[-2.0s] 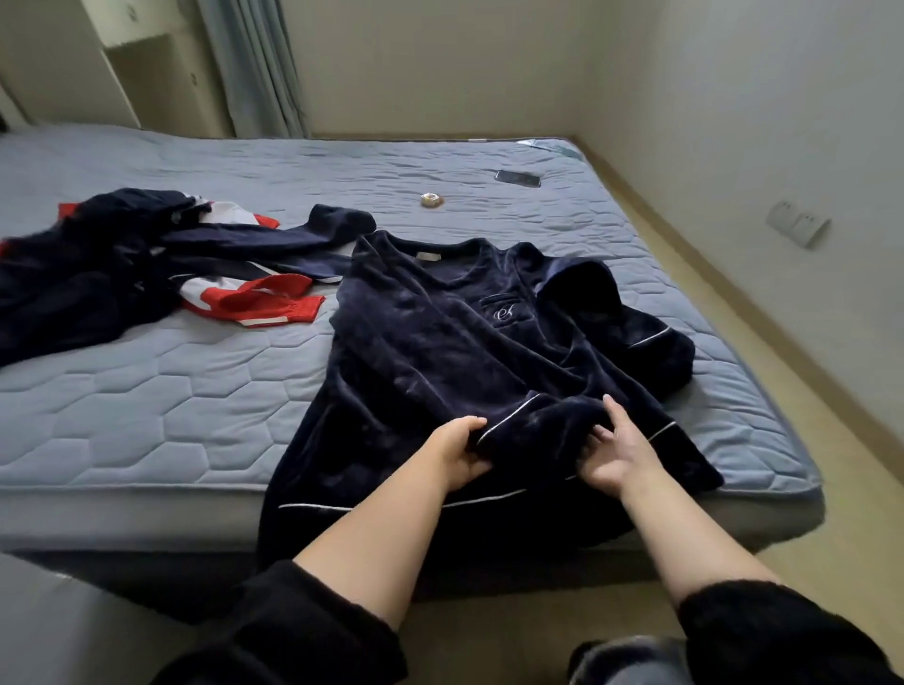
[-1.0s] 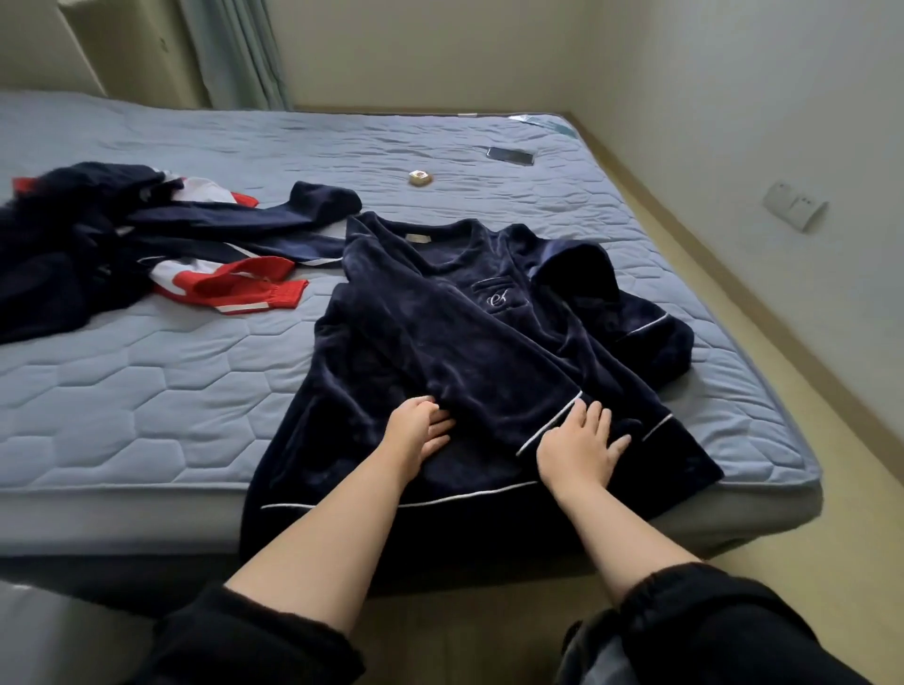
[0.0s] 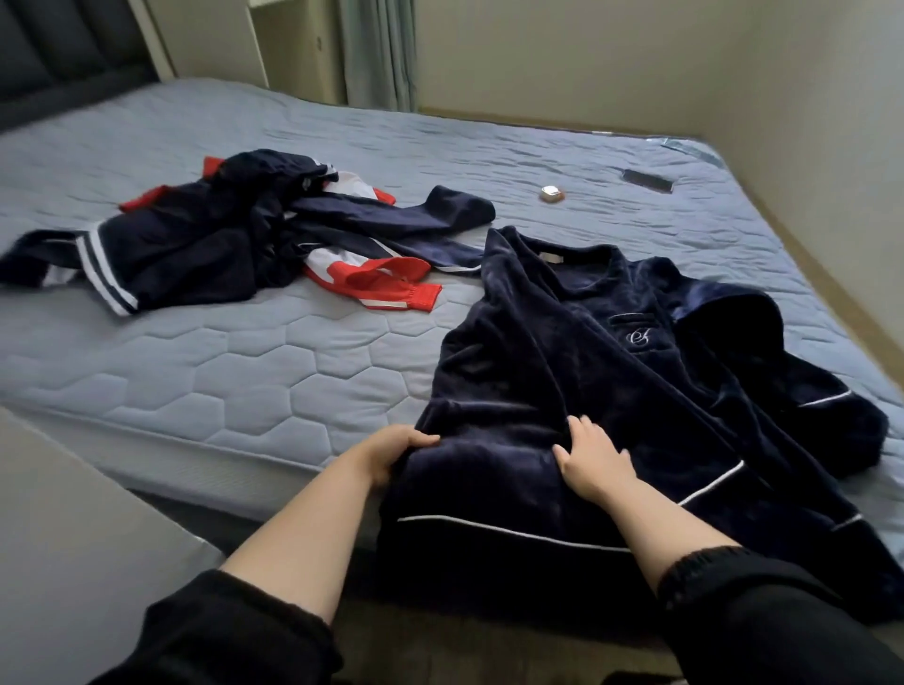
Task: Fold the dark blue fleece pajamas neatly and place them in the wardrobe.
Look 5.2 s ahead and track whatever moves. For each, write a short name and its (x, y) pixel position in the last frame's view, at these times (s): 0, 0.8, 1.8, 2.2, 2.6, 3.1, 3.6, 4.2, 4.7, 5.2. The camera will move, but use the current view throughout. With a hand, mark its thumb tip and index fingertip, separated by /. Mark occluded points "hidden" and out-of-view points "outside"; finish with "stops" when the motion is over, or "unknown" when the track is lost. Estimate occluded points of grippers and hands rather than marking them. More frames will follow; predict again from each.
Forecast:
dark blue fleece pajama top: (600, 410) (593, 398) (578, 397) (594, 398) (578, 403) (598, 401) (603, 405) (592, 404) stops
left hand: (440, 451)/(453, 455) (484, 333)/(483, 343) (523, 370)/(510, 338) (600, 389)/(582, 356) (654, 422)/(637, 382) (631, 430)/(631, 397) (540, 364)/(560, 388) (510, 411)/(505, 425) (517, 439)/(493, 415) (467, 433)/(493, 423)
right hand: (555, 443)/(572, 414) (540, 386)/(549, 364) (608, 399)/(623, 371) (679, 403)/(676, 383) (829, 438)/(895, 457) (844, 351)/(855, 338) (636, 425)/(631, 428) (628, 414)/(597, 436) (581, 418)/(577, 441) (560, 438)/(546, 460)

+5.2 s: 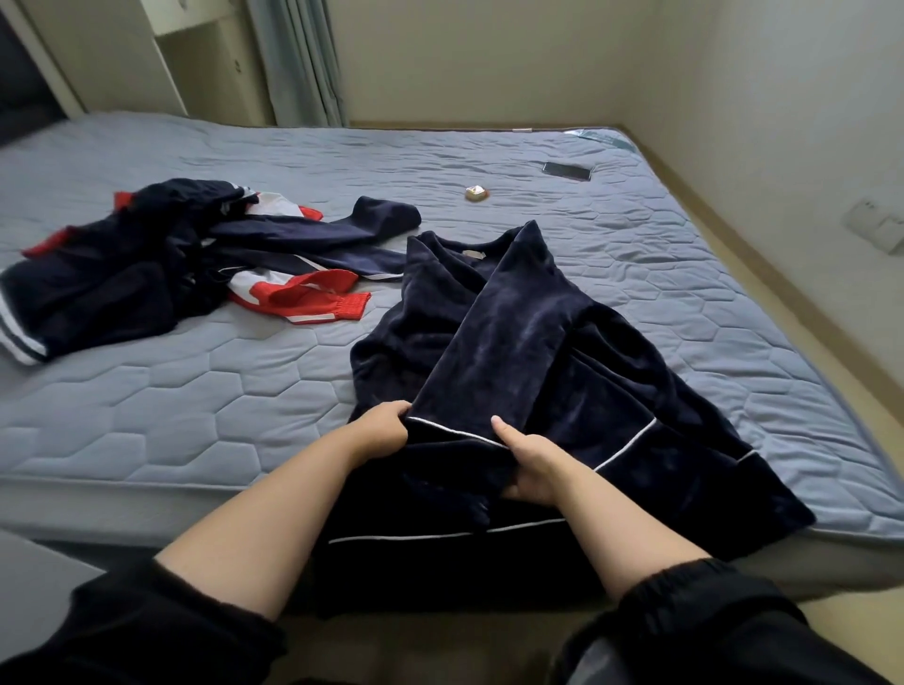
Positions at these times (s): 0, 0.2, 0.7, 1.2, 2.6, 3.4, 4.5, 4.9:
dark blue fleece pajama top: (508, 393) (508, 393) (512, 392) (501, 388) (500, 389) (483, 368) (490, 358) (494, 386)
left hand: (394, 431)/(422, 418) (402, 424)/(425, 374) (496, 430)/(488, 397) (582, 440)/(576, 402) (455, 344)/(443, 317) (445, 333)/(439, 309) (425, 283)/(398, 251) (440, 286)/(441, 277)
right hand: (483, 422)/(474, 446) (502, 433)/(506, 455) (646, 430)/(670, 413) (695, 427)/(689, 422) (515, 331)/(525, 302) (461, 262)/(463, 246) (473, 243)/(469, 238) (523, 306)/(511, 292)

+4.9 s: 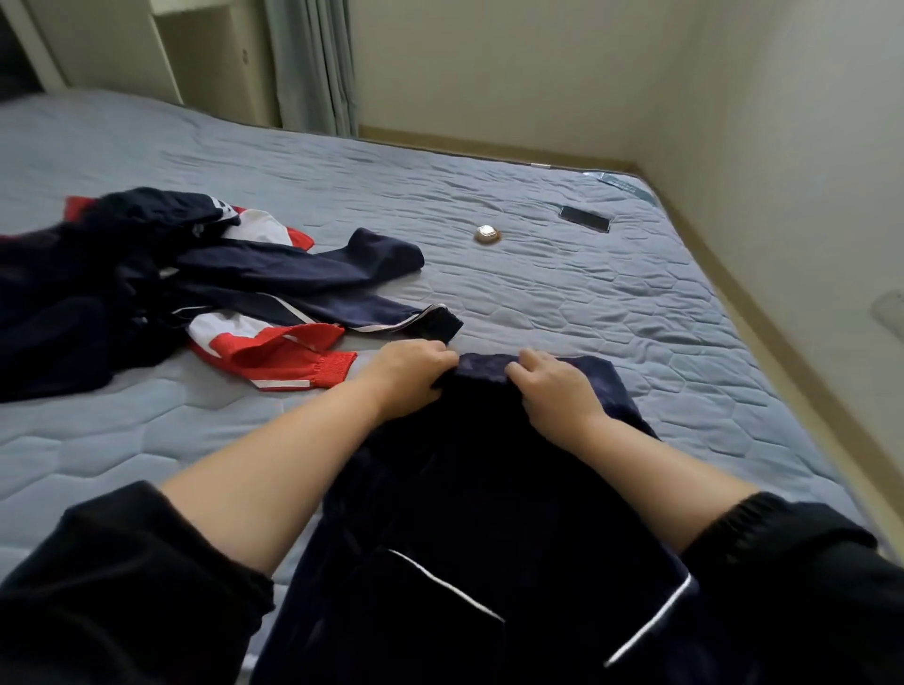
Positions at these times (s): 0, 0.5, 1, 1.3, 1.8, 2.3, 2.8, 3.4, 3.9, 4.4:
dark blue fleece pajama top: (494, 516) (512, 531) (515, 517) (518, 512) (512, 511) (506, 509) (495, 504) (512, 511) (514, 481) (529, 541)
left hand: (441, 379)/(443, 365) (420, 476)/(434, 467) (406, 386)/(379, 385) (414, 393)/(397, 357) (475, 426)/(465, 385) (436, 410)/(427, 367) (407, 418)/(418, 394) (405, 382)/(411, 369) (370, 381)/(389, 355) (378, 606)/(408, 574)
right hand: (538, 411)/(526, 394) (628, 460)/(620, 446) (610, 407)/(607, 427) (632, 408)/(645, 406) (562, 420)/(572, 394) (581, 429)/(583, 394) (578, 425)/(560, 394) (601, 411)/(589, 389) (653, 381)/(643, 354) (672, 567)/(649, 537)

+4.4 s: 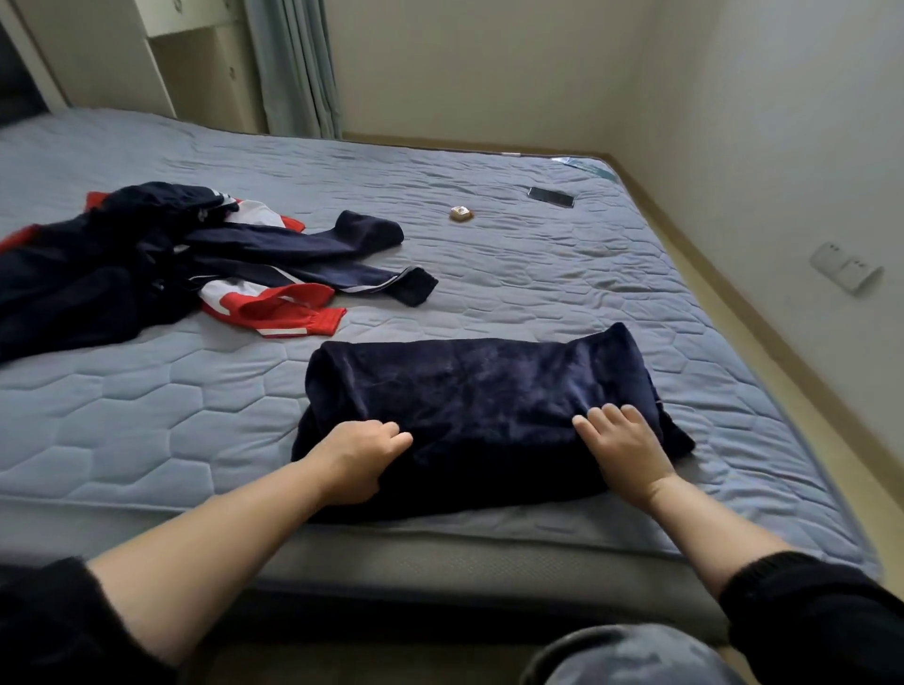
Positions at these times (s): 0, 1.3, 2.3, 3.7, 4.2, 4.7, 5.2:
dark blue fleece pajama top: (487, 421) (460, 429) (485, 427) (391, 410) (469, 390) (485, 398) (480, 410)
left hand: (370, 474)/(392, 450) (498, 410)/(480, 387) (382, 410)/(305, 405) (314, 331)/(321, 327) (437, 373)/(452, 335) (498, 385)/(490, 358) (507, 398)/(498, 364)
right hand: (601, 434)/(584, 414) (633, 357)/(646, 366) (552, 401)/(567, 375) (394, 352)/(376, 368) (549, 333)/(506, 355) (551, 369)/(559, 351) (508, 372)/(530, 360)

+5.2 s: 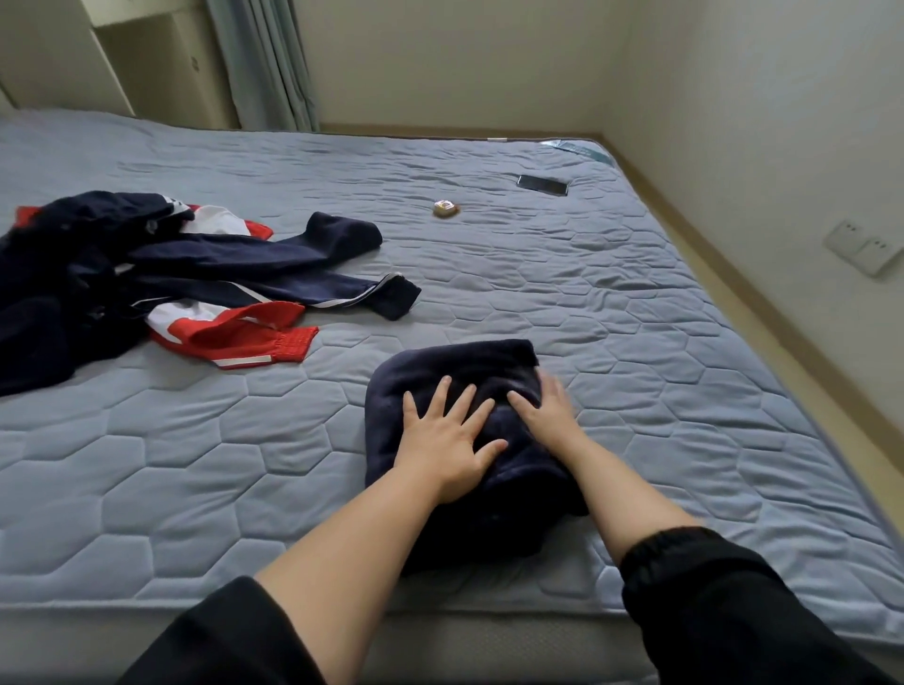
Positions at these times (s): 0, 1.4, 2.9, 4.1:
right hand: (504, 397)/(529, 379) (521, 398)/(540, 422) unknown

